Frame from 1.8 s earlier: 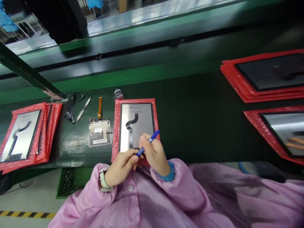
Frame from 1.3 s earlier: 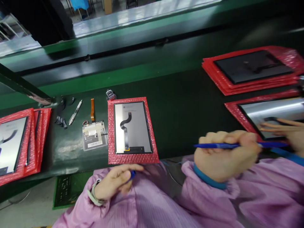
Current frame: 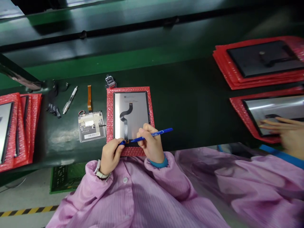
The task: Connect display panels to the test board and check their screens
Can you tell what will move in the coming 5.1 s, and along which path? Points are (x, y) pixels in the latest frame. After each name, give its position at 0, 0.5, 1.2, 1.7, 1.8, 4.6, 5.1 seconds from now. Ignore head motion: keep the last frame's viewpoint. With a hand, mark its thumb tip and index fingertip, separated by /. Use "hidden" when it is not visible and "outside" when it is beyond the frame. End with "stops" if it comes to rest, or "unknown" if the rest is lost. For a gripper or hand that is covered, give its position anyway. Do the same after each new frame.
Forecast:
blue marker pen: (150, 136) (156, 162) (120, 123) (75, 95) (75, 103) stops
left hand: (123, 145)/(126, 143) (131, 168)/(136, 164) (98, 135)/(104, 141) (83, 102)/(80, 100) (92, 104)/(88, 99) (135, 213)/(141, 188) (138, 211)/(141, 191)

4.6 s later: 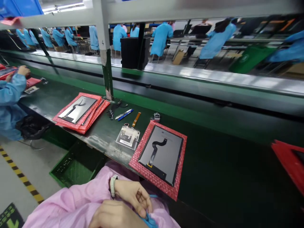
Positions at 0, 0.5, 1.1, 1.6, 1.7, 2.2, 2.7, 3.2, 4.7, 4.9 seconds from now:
orange flex cable: (136, 119) (136, 119) (136, 119) (136, 119) (136, 119) (140, 116) (141, 110) (143, 110) (150, 140) (150, 139)

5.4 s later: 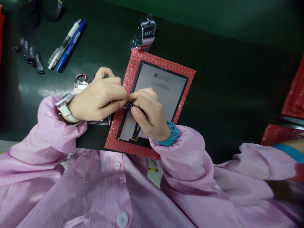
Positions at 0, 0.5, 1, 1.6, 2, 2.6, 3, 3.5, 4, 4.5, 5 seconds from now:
orange flex cable: (126, 103) (125, 104) (124, 102) (119, 82) (124, 91) (124, 102) (124, 103) (122, 101) (120, 99) (117, 96) (103, 92)
left hand: (121, 91)/(115, 98) (130, 104)/(116, 109) (125, 99)/(116, 107) (120, 80)/(113, 90) (124, 89)/(117, 96) (122, 102)/(117, 108) (124, 103)/(117, 109) (127, 101)/(121, 107) (127, 103)/(121, 106) (121, 78)/(116, 78) (103, 119)/(103, 110)
right hand: (133, 109)/(133, 115) (128, 123)/(133, 122) (133, 112)/(139, 116) (125, 109)/(131, 114) (143, 104)/(138, 113) (131, 107)/(131, 112) (131, 106)/(129, 110) (130, 105)/(127, 108) (129, 106)/(126, 109) (129, 103)/(128, 108) (145, 89)/(135, 91)

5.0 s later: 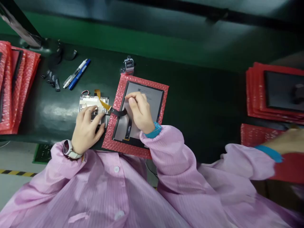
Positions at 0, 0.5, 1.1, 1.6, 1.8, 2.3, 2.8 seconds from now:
display panel with black ribbon cable: (139, 115) (139, 115) (139, 113) (122, 103) (113, 104) (104, 99) (116, 90)
left hand: (102, 122)/(103, 115) (107, 126)/(105, 114) (120, 137)/(122, 127) (97, 117)/(105, 116) (92, 100)/(105, 88) unknown
right hand: (130, 98)/(125, 100) (142, 92)/(137, 92) (147, 140)/(156, 127) (101, 144)/(109, 119) (89, 152)/(109, 117) (105, 135)/(109, 117) (122, 134)/(130, 111)

